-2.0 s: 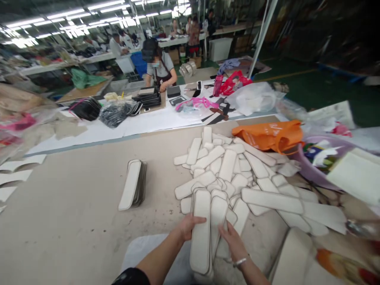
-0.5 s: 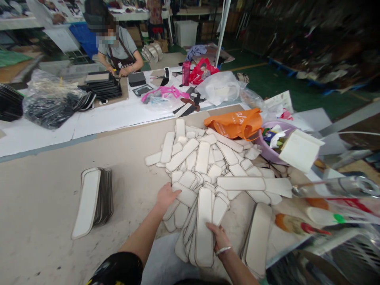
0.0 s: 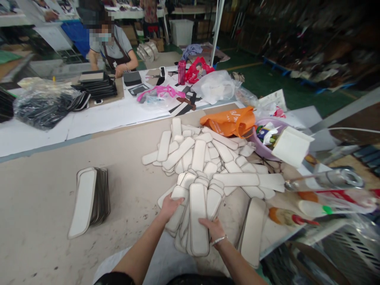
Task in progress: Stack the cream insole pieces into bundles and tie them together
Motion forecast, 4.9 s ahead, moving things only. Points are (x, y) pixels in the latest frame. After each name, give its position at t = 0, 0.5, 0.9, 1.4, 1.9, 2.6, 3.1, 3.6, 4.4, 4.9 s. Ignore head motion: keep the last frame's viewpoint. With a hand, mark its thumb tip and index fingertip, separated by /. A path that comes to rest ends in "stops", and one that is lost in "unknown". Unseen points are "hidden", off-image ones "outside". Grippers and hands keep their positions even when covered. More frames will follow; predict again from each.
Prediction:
bundle of cream insoles: (197, 219) (195, 228) (185, 232) (176, 230) (139, 235) (150, 238) (144, 217) (145, 230) outside (124, 262)
left hand: (183, 198)/(180, 195) (179, 211)/(179, 203) (174, 210)/(178, 206) (168, 224)/(172, 214) (119, 239)/(133, 230) (127, 233)/(137, 228) (128, 224)/(140, 217) unknown
right hand: (200, 220)/(199, 216) (202, 229)/(198, 217) (189, 233)/(186, 225) (180, 241)/(192, 202) (154, 246)/(146, 217) (163, 223)/(159, 212) (160, 226)/(157, 205) (155, 240)/(149, 211) (129, 278)/(127, 247) (123, 276)/(128, 238)

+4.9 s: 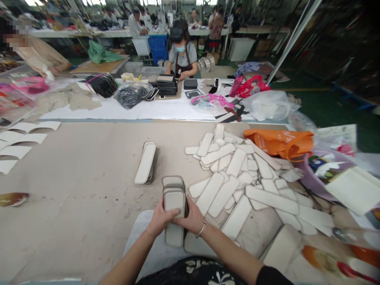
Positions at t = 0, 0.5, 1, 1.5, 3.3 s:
bundle of cream insoles: (175, 210) (183, 222) (189, 223) (186, 214) (171, 219)
left hand: (179, 208)/(174, 195) (178, 201)/(183, 205) (184, 201)/(192, 205) (180, 193)/(190, 196) (162, 204)/(168, 196)
right hand: (174, 218)/(179, 196) (201, 161)/(190, 161) (200, 172)/(190, 178) (192, 194)/(191, 186) (220, 248)/(223, 244)

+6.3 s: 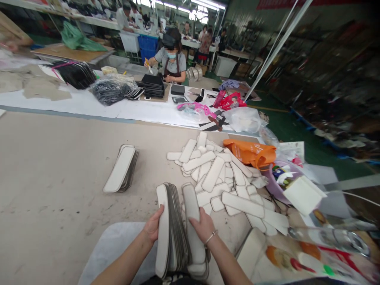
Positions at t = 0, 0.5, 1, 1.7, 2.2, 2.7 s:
bundle of cream insoles: (169, 230) (169, 234) (161, 221) (153, 218) (155, 223) (152, 224)
left hand: (166, 205)/(176, 211) (166, 210)/(174, 215) (156, 208)/(160, 210) (148, 212)/(153, 208) (149, 212)/(155, 208) (145, 215)/(152, 211)
right hand: (193, 218)/(196, 213) (176, 212)/(181, 202) unknown

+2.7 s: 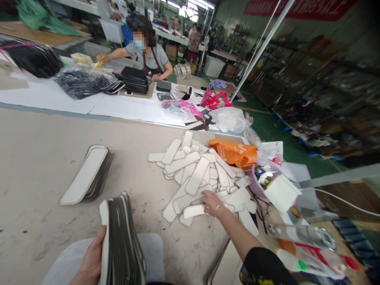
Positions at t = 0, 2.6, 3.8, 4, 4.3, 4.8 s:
bundle of cream insoles: (122, 240) (130, 236) (125, 258) (125, 256) (123, 241) (132, 237)
single cream insole: (197, 176) (196, 170) (134, 204) (139, 204) (126, 235) (132, 235)
left hand: (112, 230)/(122, 223) (123, 218)/(131, 222) (112, 219)/(138, 215) (123, 225)/(137, 224) (117, 216)/(130, 212) (115, 217)/(141, 215)
right hand: (206, 211)/(202, 205) (192, 178)/(195, 178) (132, 208)/(131, 204) (138, 207)/(139, 205) (127, 237)/(128, 227) (127, 251)/(151, 210)

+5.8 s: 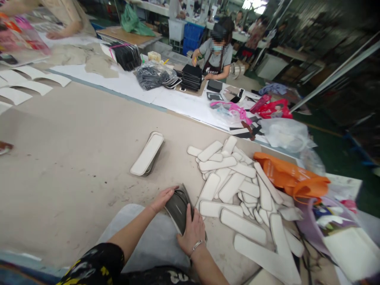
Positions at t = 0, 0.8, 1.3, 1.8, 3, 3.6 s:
bundle of cream insoles: (182, 210) (179, 212) (180, 220) (182, 230) (174, 263) outside
left hand: (173, 189)/(178, 187) (180, 189)/(185, 186) (178, 193)/(180, 200) (181, 203)/(181, 205) (157, 212)/(195, 233) (175, 243)/(214, 273)
right hand: (182, 234)/(190, 204) (187, 241)/(188, 209) (181, 247)/(195, 212) (178, 262)/(190, 223) (201, 276)/(212, 215) outside

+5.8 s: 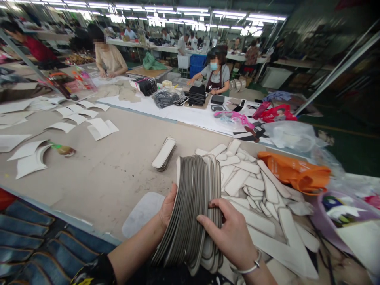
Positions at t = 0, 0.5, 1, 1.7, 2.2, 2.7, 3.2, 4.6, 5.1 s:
bundle of cream insoles: (191, 212) (191, 210) (191, 208) (191, 207) (191, 207) (188, 204) stops
right hand: (203, 215)/(209, 208) (203, 214)/(208, 207) (206, 213)/(200, 203) (194, 216)/(201, 204) (199, 214)/(202, 198) (198, 213)/(192, 206) (185, 217)/(191, 206) (187, 215)/(192, 205) (190, 213)/(193, 204)

